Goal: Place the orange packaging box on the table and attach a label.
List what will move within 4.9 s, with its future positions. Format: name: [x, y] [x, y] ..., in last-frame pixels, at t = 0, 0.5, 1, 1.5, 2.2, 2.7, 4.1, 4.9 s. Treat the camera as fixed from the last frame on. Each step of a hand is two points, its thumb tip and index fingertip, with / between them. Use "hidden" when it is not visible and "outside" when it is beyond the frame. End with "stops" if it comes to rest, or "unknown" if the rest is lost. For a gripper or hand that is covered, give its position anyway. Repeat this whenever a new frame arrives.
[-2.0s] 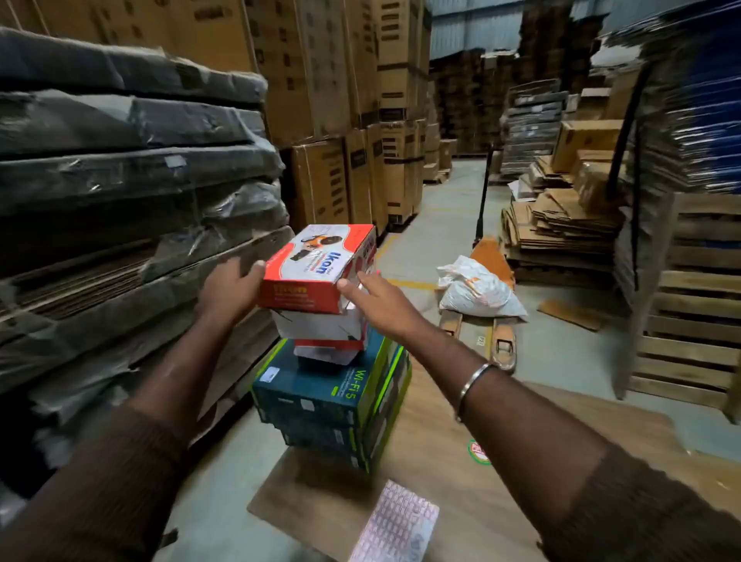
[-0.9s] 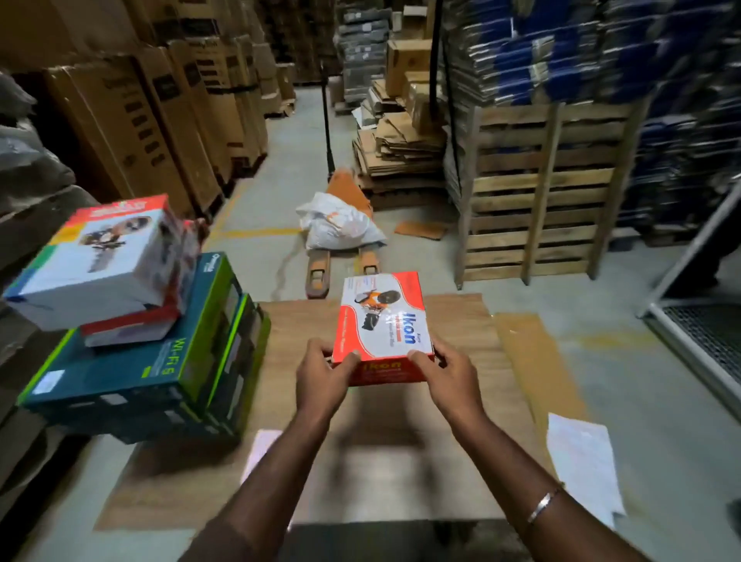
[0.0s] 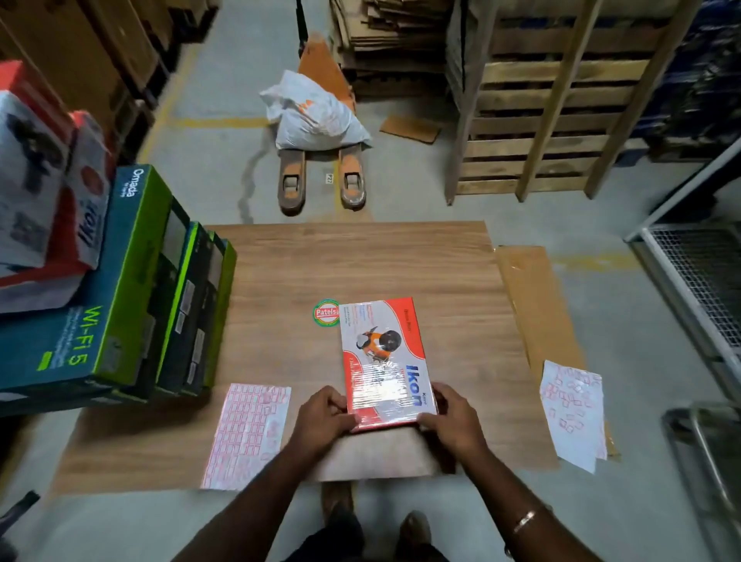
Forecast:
orange and white Ikon box: [386, 363] [387, 367] [385, 313] [386, 307] [385, 307] [394, 343] [403, 316] [392, 316]
left hand: [354, 426]/[342, 417] [359, 332]/[356, 325] [361, 273]/[348, 275] [358, 290]/[347, 295] [348, 299]/[348, 304] [382, 378]/[363, 350] [367, 296]/[355, 278] [365, 293]/[352, 278]
right hand: [418, 422]/[422, 390] [401, 328]/[409, 322] [409, 281]/[421, 262] [422, 325]/[441, 277] [430, 309]/[429, 295] [434, 381]/[432, 348] [470, 282]/[472, 262] [437, 293]/[444, 272]

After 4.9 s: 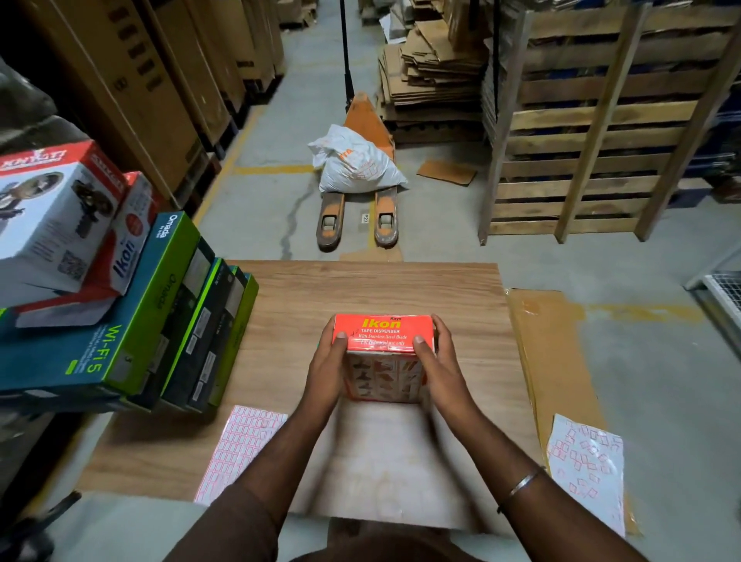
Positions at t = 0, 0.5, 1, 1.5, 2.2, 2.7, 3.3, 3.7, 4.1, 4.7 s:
sheet of red-bordered labels: [240, 450] [240, 450] [240, 450] [240, 450] [240, 450] [231, 459] [237, 458] [220, 456] [206, 479] [172, 467]
left hand: [346, 330]/[340, 315] [373, 353]/[367, 320] [349, 354]/[349, 344] [347, 355]/[339, 347] [262, 433]/[266, 424] [192, 497]/[185, 479] [200, 501]/[188, 497] [204, 483]/[210, 473] [197, 454]/[207, 460] [180, 449]/[187, 455]
right hand: [412, 334]/[429, 314] [393, 359]/[383, 336] [424, 358]/[420, 351] [429, 365]/[429, 364] [325, 431]/[311, 426] [258, 499]/[257, 476] [242, 515]/[242, 486] [203, 486]/[203, 463] [221, 472]/[204, 456] [197, 461]/[184, 452]

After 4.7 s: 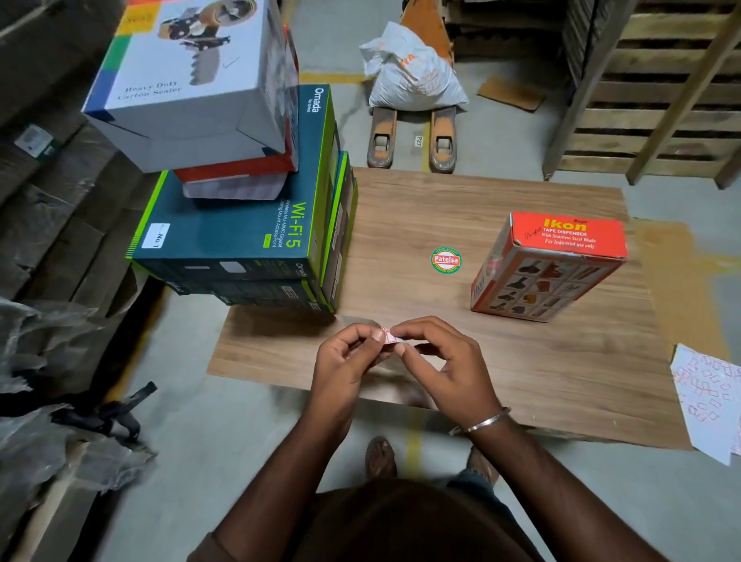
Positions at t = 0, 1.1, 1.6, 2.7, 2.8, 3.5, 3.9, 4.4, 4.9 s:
sheet of red-bordered labels: [391, 346] [387, 341] [405, 334] [368, 337] [367, 336] [388, 315] stops
small label sticker: hidden [403, 356] [393, 362] [418, 357] [418, 358] [503, 335] [602, 308] [616, 268] [607, 256]
left hand: [386, 332]/[391, 340] [395, 349]/[396, 359] [381, 353]/[380, 363] [344, 379]/[346, 366] [343, 381]/[342, 367] [467, 290]/[476, 276] [556, 262]/[569, 202] [563, 273]/[561, 222] [567, 272]/[560, 222]
right hand: [404, 345]/[395, 335] [415, 348]/[409, 355] [403, 357]/[401, 365] [429, 359]/[421, 359] [428, 360]/[421, 360] [500, 337]/[502, 322] [599, 308]/[604, 302] [616, 270]/[617, 265] [609, 253]/[612, 244]

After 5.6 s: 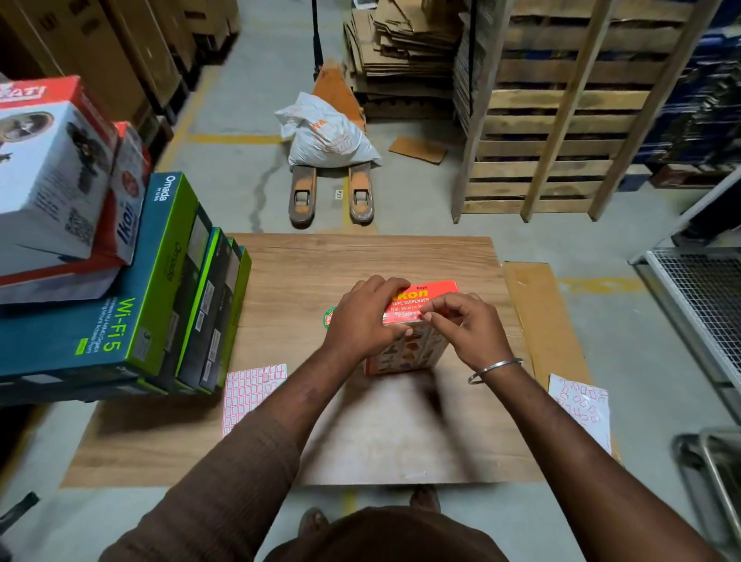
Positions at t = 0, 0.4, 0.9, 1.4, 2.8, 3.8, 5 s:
orange and white Ikon box: [410, 327] [408, 326] [407, 326] [408, 326] [410, 326] [420, 382] [479, 268]
left hand: [413, 331]/[405, 284] [413, 328]/[405, 281] [412, 328]/[405, 281] [414, 328]/[405, 283] [414, 333]/[406, 284] [406, 432]/[385, 387] [476, 300]/[464, 264]
right hand: [425, 313]/[422, 311] [425, 318]/[421, 313] [419, 316]/[418, 312] [419, 316]/[420, 310] [424, 324]/[423, 320] [476, 441]/[471, 406] [520, 299]/[519, 282]

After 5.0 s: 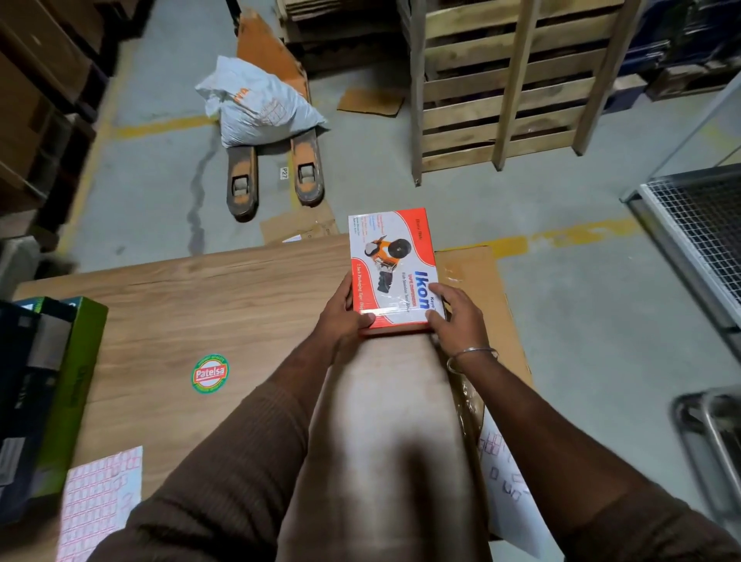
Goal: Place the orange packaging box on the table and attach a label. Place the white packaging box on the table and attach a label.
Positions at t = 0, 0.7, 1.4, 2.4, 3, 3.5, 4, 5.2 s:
white Khyati carton sealer box: outside outside outside outside [283, 393] [290, 396] [271, 395] [289, 391]
left hand: [374, 327]/[362, 275] [213, 396]/[221, 376] unknown
right hand: [434, 315]/[432, 291] [296, 312]/[278, 312] outside outside [279, 492]/[284, 436] [288, 523]/[290, 467] [266, 464]/[282, 397] [308, 479]/[315, 420]

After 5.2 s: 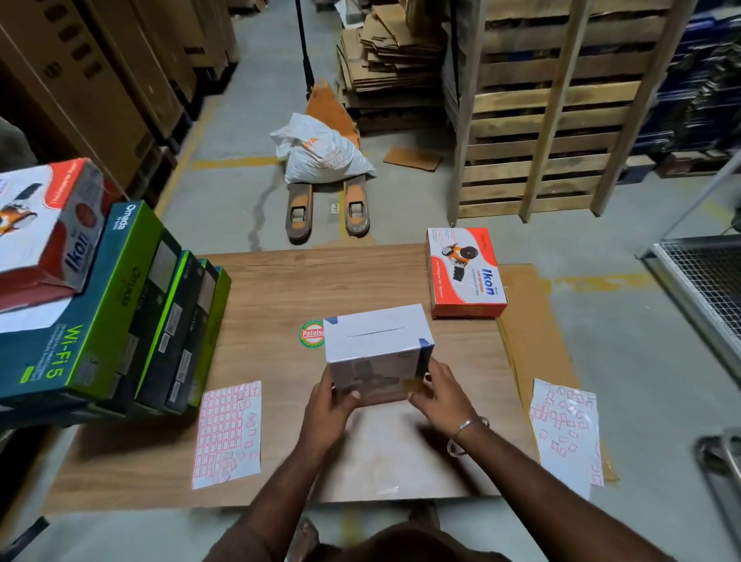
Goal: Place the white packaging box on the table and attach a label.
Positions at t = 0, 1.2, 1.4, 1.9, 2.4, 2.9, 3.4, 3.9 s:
white Khyati carton sealer box: [379, 352] [384, 346] [391, 365] [397, 370] [389, 347] [388, 341] [395, 338] [395, 338]
left hand: [357, 395]/[351, 369] [350, 367]/[343, 394] [353, 369]/[341, 403] [355, 367]/[352, 383] [349, 351]/[351, 350] [341, 356]/[336, 345] [248, 463]/[250, 456] [175, 518]/[170, 526]
right hand: [413, 398]/[416, 359] [420, 364]/[419, 344] [429, 357]/[425, 347] [439, 350]/[437, 333] [433, 351]/[436, 326] [446, 340]/[452, 318] [311, 435]/[297, 436] [237, 505]/[228, 458]

